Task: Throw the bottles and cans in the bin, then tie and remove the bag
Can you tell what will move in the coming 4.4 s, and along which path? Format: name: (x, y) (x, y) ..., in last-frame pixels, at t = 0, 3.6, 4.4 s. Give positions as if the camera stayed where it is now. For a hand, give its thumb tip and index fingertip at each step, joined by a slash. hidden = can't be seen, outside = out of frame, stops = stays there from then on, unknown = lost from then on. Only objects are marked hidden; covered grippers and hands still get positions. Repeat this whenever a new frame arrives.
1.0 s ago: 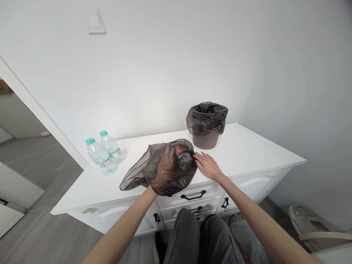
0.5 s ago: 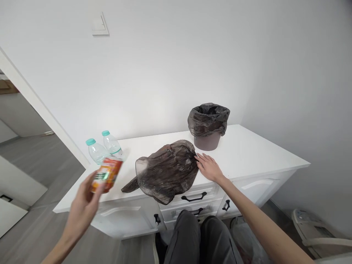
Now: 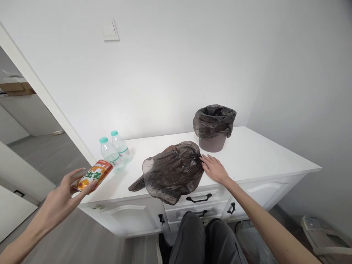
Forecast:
orange soda can: (95, 176) (106, 174) (106, 174)

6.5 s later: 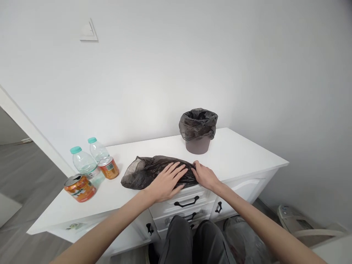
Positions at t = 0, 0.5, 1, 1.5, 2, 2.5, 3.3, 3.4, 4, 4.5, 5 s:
loose black trash bag: (157, 172) (176, 178) (165, 183) (163, 181) (166, 176) (176, 175) (166, 174) (166, 172) (208, 158) stops
left hand: (178, 182)/(185, 167) (166, 171)/(168, 162) (164, 195)/(169, 190) (155, 203)/(161, 186) (155, 172)/(157, 167) (168, 177)/(172, 167) (150, 174)/(150, 164) (150, 174)/(149, 165) (151, 174)/(150, 165) (149, 178)/(150, 168) (147, 181)/(149, 170)
right hand: (194, 169)/(195, 167) (202, 188)/(207, 198) (161, 160)/(159, 167) (164, 169)/(164, 168) (179, 177)/(178, 171) (184, 170)/(183, 163) (155, 185)/(157, 173) (157, 182)/(158, 172) (205, 167)/(202, 160) (190, 173)/(187, 164) (185, 177)/(180, 170)

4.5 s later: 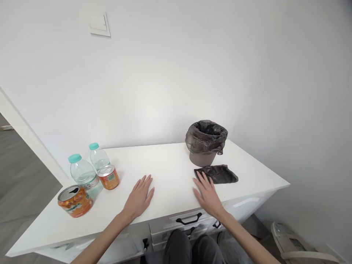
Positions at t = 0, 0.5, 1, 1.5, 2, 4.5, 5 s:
clear bottle with teal cap: (100, 158) (100, 158) (100, 158) (100, 158) (100, 158) (105, 155) (102, 147)
small brown waste bin: (204, 150) (204, 150) (204, 150) (204, 150) (201, 149) (167, 174) (167, 174)
black bin liner bag: (206, 136) (206, 136) (206, 136) (206, 136) (202, 136) (170, 159) (170, 159)
left hand: (154, 190)/(155, 179) (153, 194)/(155, 181) (153, 193)/(154, 181) (152, 194)/(154, 182) (151, 195)/(153, 183) (108, 146)/(103, 144) (110, 137)/(102, 135)
right hand: (199, 189)/(195, 178) (194, 194)/(188, 184) (195, 193)/(188, 185) (215, 153)/(211, 142) (205, 140)/(207, 136) (200, 181)/(201, 191) (199, 181)/(201, 191)

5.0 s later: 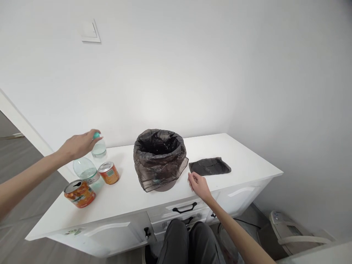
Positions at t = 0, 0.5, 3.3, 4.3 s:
clear bottle with teal cap: (86, 170) (86, 170) (139, 135) hidden

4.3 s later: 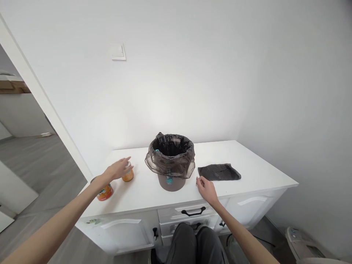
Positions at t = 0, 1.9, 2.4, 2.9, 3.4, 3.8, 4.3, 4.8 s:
orange soda can: (103, 191) (127, 146) (167, 149) stops
left hand: (132, 165)/(131, 157) (130, 149)/(119, 136) (160, 139)/(155, 128) (136, 183)/(132, 175) stops

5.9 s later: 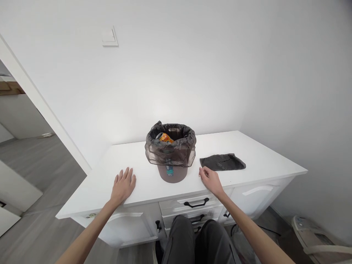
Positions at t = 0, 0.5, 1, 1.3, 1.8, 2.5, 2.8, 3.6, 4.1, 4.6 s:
black bin liner bag: (171, 145) (171, 145) (171, 145) (171, 145) (171, 145) (171, 145) (171, 145) (168, 144) (167, 141) (166, 126)
left hand: (134, 177)/(131, 170) (134, 177)/(131, 170) (133, 177)/(131, 169) (133, 178)/(131, 170) (132, 179)/(130, 170) (131, 179)/(130, 170) (132, 177)/(132, 170) (151, 132)/(155, 136) (143, 134)/(142, 140) (125, 122)/(120, 130)
right hand: (199, 168)/(202, 177) (200, 168)/(202, 178) (199, 168)/(201, 178) (198, 168)/(201, 178) (197, 168)/(201, 178) (196, 168)/(200, 178) (196, 167)/(199, 177) (185, 135)/(192, 140) (185, 128)/(196, 129) (213, 118)/(228, 126)

